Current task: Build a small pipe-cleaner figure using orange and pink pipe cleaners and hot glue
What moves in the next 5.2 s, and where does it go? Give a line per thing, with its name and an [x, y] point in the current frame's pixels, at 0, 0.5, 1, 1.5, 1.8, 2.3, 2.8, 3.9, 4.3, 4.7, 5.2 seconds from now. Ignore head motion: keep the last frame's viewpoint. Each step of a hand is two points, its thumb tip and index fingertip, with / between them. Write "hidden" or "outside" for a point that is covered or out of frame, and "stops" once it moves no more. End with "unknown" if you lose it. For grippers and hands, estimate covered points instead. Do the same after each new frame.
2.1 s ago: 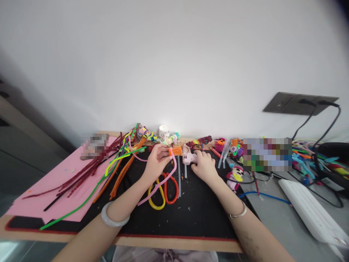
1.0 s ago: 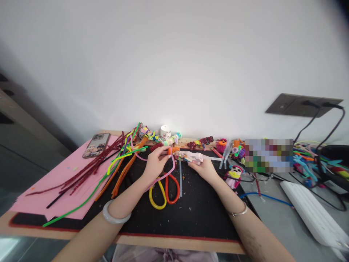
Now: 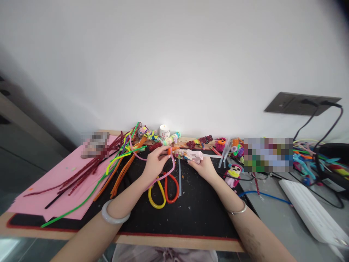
pale pink hot glue gun: [193, 156] [193, 155] [194, 154] [195, 153] [196, 149] [188, 155] [187, 152] stops
orange and pink pipe-cleaner figure: [172, 151] [171, 151] [172, 152] [172, 152] [172, 150] [171, 149] [179, 159] [187, 169] stops
left hand: [169, 156]/[171, 147] [169, 156]/[171, 147] [169, 157]/[172, 148] [170, 157]/[172, 148] [168, 154]/[169, 146] [168, 153]/[168, 146] [176, 163]/[180, 156] [181, 172]/[186, 163] [183, 173]/[188, 168] [183, 172]/[188, 166] [181, 172]/[188, 164]
right hand: [188, 161]/[187, 156] [189, 161]/[188, 156] [189, 160]/[188, 155] [190, 159]/[189, 155] [195, 154]/[194, 148] [188, 162]/[189, 148] [182, 167]/[179, 163] [190, 155]/[192, 158] stops

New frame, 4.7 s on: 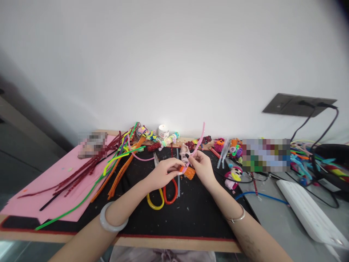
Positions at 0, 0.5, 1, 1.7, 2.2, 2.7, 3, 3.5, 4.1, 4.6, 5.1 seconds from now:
left hand: [181, 173]/[187, 167] [180, 172]/[187, 164] [180, 172]/[188, 165] [181, 175]/[190, 169] [183, 176]/[190, 167] [182, 175]/[189, 164] [178, 170]/[186, 161] [176, 165]/[180, 160] [171, 158]/[174, 156] [169, 157]/[173, 154] [170, 158]/[175, 157]

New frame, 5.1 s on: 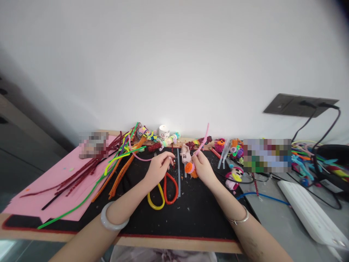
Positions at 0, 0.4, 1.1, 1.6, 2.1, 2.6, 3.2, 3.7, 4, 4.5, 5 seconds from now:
pale pink hot glue gun: [186, 154] [186, 154] [186, 154] [186, 154] [186, 154] [186, 154] [186, 154] [186, 154] [186, 154] [188, 157] [196, 153]
orange and pink pipe-cleaner figure: [190, 168] [190, 169] [189, 169] [189, 170] [187, 171] [184, 172] [184, 171] [180, 161] [176, 158] [175, 153] [173, 153]
left hand: [171, 158]/[175, 157] [168, 165]/[170, 169] [171, 156]/[176, 159] [174, 160]/[177, 159] [184, 175]/[183, 173] [184, 176]/[182, 178] [183, 174]/[180, 177] [177, 165]/[176, 169] [173, 160]/[172, 164] [171, 159]/[171, 161] [170, 157]/[169, 160]
right hand: [192, 154]/[192, 159] [192, 154]/[192, 159] [192, 155]/[192, 159] [192, 155]/[192, 159] [189, 157]/[190, 161] [188, 160]/[189, 165] [188, 160]/[188, 165] [184, 165]/[182, 166] [183, 169]/[177, 166] [195, 164]/[193, 153] [193, 157]/[193, 154]

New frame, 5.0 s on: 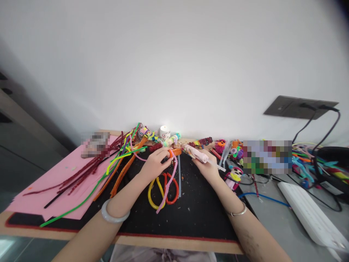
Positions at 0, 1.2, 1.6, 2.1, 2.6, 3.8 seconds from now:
pale pink hot glue gun: [197, 154] [196, 157] [195, 157] [195, 157] [196, 156] [190, 155]
orange and pink pipe-cleaner figure: [174, 153] [173, 152] [172, 152] [172, 152] [172, 153] [167, 146]
left hand: [171, 157]/[170, 160] [170, 158]/[170, 159] [170, 158]/[170, 160] [170, 158]/[170, 160] [170, 158]/[171, 161] [165, 151]/[163, 153]
right hand: [193, 157]/[193, 155] [190, 161]/[194, 162] [191, 161]/[193, 160] [191, 161]/[193, 160] [190, 160]/[192, 160] [193, 160]/[193, 149]

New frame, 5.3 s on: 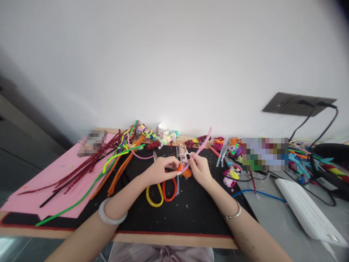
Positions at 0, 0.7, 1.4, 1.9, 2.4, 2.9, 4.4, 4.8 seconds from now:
left hand: [179, 173]/[179, 171] [180, 175]/[179, 172] [181, 173]/[179, 171] [187, 177]/[184, 163] [188, 176]/[186, 165] [187, 176]/[187, 162] [184, 168]/[184, 156] [184, 167]/[183, 156]
right hand: [189, 157]/[190, 166] [185, 157]/[187, 166] [186, 156]/[185, 163] [190, 157]/[189, 164] [187, 159]/[189, 166] [187, 158]/[190, 161] [187, 156]/[190, 157] [187, 155]/[191, 157]

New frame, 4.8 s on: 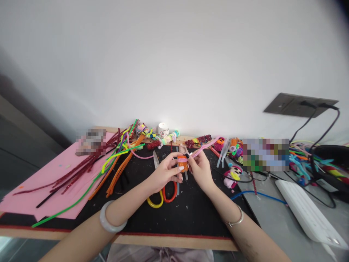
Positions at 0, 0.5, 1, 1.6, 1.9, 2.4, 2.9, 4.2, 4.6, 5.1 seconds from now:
pale pink hot glue gun: [184, 150] [184, 150] [184, 150] [184, 150] [184, 150] [184, 150] [187, 157] [193, 154] stops
orange and pink pipe-cleaner figure: [183, 163] [182, 163] [183, 163] [181, 160] [179, 158] [177, 157] [170, 150] stops
left hand: [184, 168]/[184, 157] [184, 168]/[183, 157] [182, 163]/[183, 157] [181, 161]/[182, 156] [179, 159]/[180, 154] [177, 159]/[180, 153] [169, 150]/[168, 144] stops
right hand: [188, 155]/[191, 157] [187, 156]/[191, 158] [188, 156]/[192, 158] [188, 156]/[191, 160] [188, 160]/[190, 168] [181, 168]/[180, 172] [195, 163]/[192, 150] [188, 159]/[185, 154] stops

